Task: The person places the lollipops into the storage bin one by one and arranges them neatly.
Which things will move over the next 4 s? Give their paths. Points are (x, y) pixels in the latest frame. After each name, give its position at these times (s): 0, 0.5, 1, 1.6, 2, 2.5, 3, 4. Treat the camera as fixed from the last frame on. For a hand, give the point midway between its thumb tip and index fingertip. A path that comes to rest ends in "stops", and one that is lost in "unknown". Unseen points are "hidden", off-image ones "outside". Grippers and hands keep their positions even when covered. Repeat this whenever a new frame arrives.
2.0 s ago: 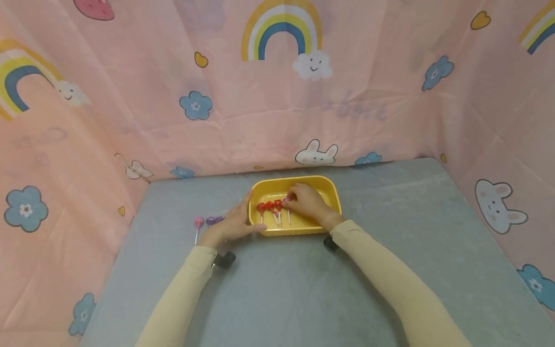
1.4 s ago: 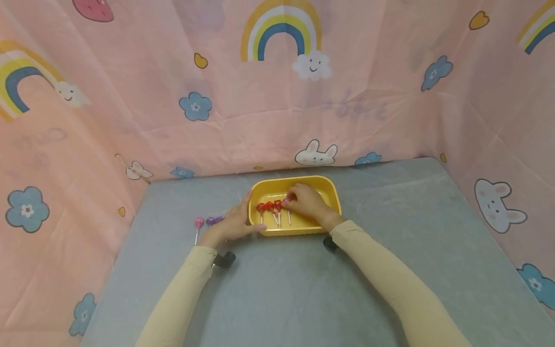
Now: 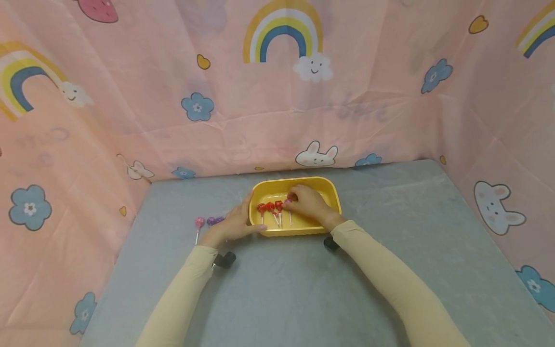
right hand: (293, 203) (294, 201) (301, 196) (326, 194) (338, 197) stops

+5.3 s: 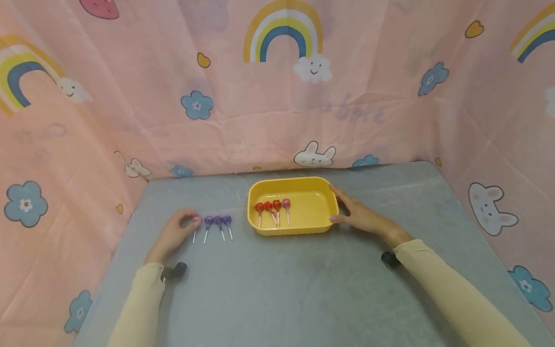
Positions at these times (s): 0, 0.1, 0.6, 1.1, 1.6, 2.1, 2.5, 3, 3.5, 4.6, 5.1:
pink lollipop: (196, 224) (196, 224) (197, 224) (201, 214) (217, 204) (236, 196) (246, 191) (259, 186) (275, 185) (292, 197) (294, 201)
left hand: (209, 218) (209, 218) (208, 217) (212, 207) (227, 198) (245, 190) (255, 184) (268, 180) (284, 179) (300, 192) (302, 195)

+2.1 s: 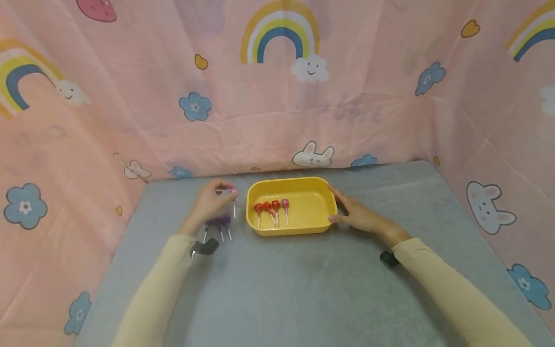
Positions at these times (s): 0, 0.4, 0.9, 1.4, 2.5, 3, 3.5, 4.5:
pink lollipop: (234, 197) (245, 192) (258, 186) (274, 186) (291, 197) (293, 201) (294, 204) (293, 206)
left hand: (244, 190) (254, 184) (267, 180) (283, 180) (299, 192) (301, 195) (301, 197) (302, 200)

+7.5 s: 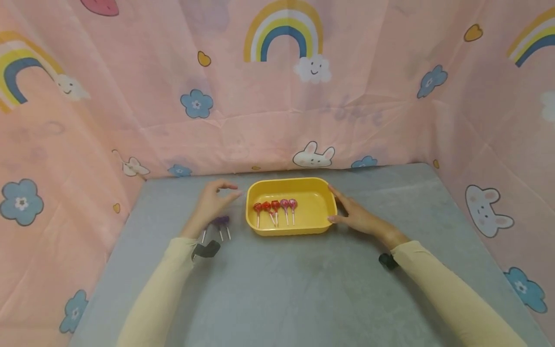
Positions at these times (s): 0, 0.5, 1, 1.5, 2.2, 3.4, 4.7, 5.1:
purple lollipop: (206, 224) (206, 224) (206, 224) (206, 224) (205, 222) (240, 197) (284, 196) (296, 197)
left hand: (247, 190) (226, 200) (221, 215) (220, 218) (218, 217) (253, 192) (297, 192) (308, 193)

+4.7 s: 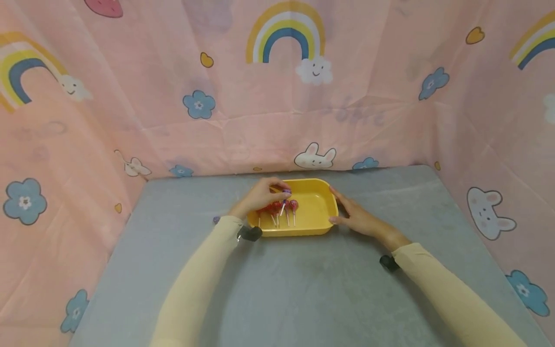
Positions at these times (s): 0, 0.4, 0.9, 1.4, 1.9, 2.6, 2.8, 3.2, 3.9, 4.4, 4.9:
purple lollipop: (285, 197) (297, 198) (302, 200) (303, 203) (304, 205) (305, 207) stops
left hand: (298, 193) (309, 194) (314, 196) (314, 198) (314, 199) (314, 201) stops

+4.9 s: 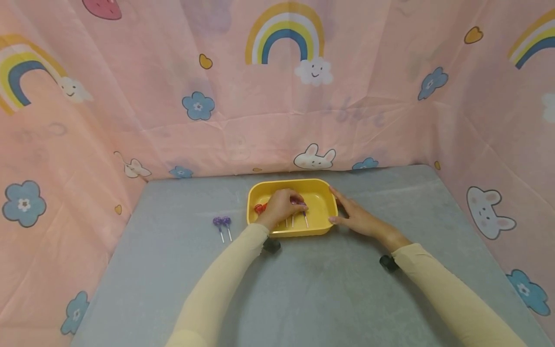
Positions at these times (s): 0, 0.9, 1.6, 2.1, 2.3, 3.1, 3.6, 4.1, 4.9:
left hand: (313, 205) (312, 203) (311, 201) (311, 198) (306, 198) (270, 197) (252, 210) (236, 213) (226, 219)

